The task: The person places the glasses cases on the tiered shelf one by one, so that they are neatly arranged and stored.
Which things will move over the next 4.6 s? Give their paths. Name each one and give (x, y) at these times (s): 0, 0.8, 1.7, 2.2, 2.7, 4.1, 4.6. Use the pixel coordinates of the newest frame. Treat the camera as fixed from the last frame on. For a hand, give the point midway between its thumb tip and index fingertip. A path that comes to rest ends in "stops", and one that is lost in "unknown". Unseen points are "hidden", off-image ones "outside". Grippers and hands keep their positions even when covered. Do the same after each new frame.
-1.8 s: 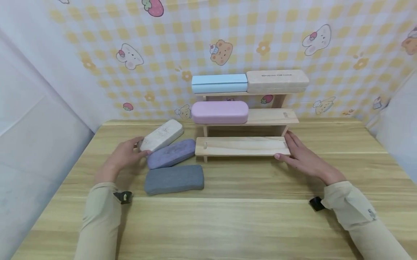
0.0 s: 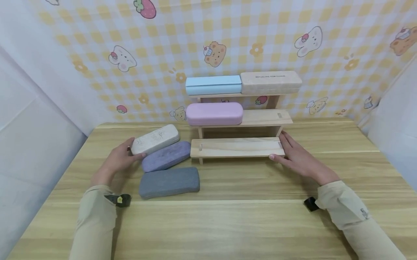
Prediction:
white patterned glasses case: (155, 139) (156, 139) (147, 134) (139, 124) (158, 118) (250, 109) (271, 110)
left hand: (136, 146) (135, 148) (129, 141) (120, 134) (132, 126) (224, 111) (246, 109)

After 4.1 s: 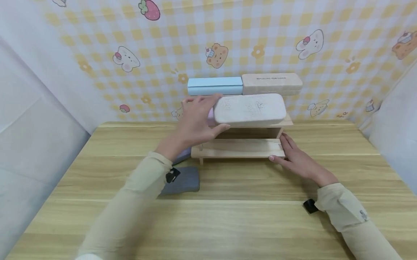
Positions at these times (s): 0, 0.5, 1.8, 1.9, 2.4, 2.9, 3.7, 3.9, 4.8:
white patterned glasses case: (250, 110) (271, 112) (276, 114) (276, 114) (275, 114) (274, 114) stops
left hand: (225, 112) (246, 111) (257, 113) (256, 113) (254, 112) (253, 114) (249, 117) (249, 118) (256, 116)

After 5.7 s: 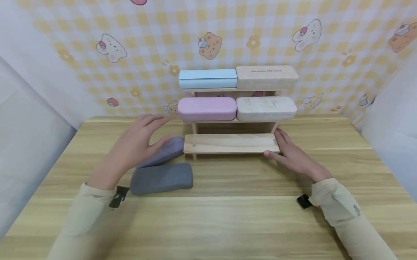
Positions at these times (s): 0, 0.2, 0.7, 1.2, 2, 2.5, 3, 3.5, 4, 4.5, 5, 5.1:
dark gray glasses case: (162, 178) (162, 178) (162, 178) (162, 179) (162, 179) (163, 178) (162, 178) (162, 178) (160, 174) (165, 164) (174, 154) (177, 152)
left hand: (167, 130) (154, 143) (142, 165) (141, 179) (141, 184) (140, 184) (140, 185) (139, 185) (137, 180) (140, 170) (152, 157) (155, 155)

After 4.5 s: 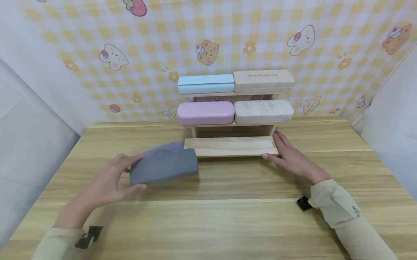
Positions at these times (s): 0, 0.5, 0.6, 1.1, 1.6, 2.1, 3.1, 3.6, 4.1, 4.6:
dark gray glasses case: (164, 167) (173, 157) (176, 155) (191, 148) (199, 147) (203, 145) (205, 143) stops
purple fabric glasses case: (162, 149) (162, 149) (162, 149) (162, 149) (162, 149) (162, 149) (162, 149) (162, 149) (162, 149) (158, 156)
left hand: (140, 172) (152, 160) (155, 158) (171, 150) (180, 147) (185, 145) (188, 141) (186, 142) (155, 152) (142, 163)

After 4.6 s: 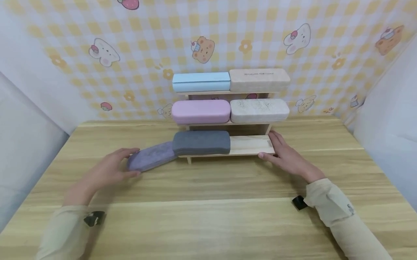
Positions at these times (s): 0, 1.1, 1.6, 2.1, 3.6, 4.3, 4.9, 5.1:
purple fabric glasses case: (152, 157) (154, 157) (142, 149) (142, 144) (224, 145) (255, 149) (258, 144) (260, 143)
left hand: (136, 163) (137, 164) (122, 156) (117, 150) (180, 145) (225, 147) (236, 144) (238, 142)

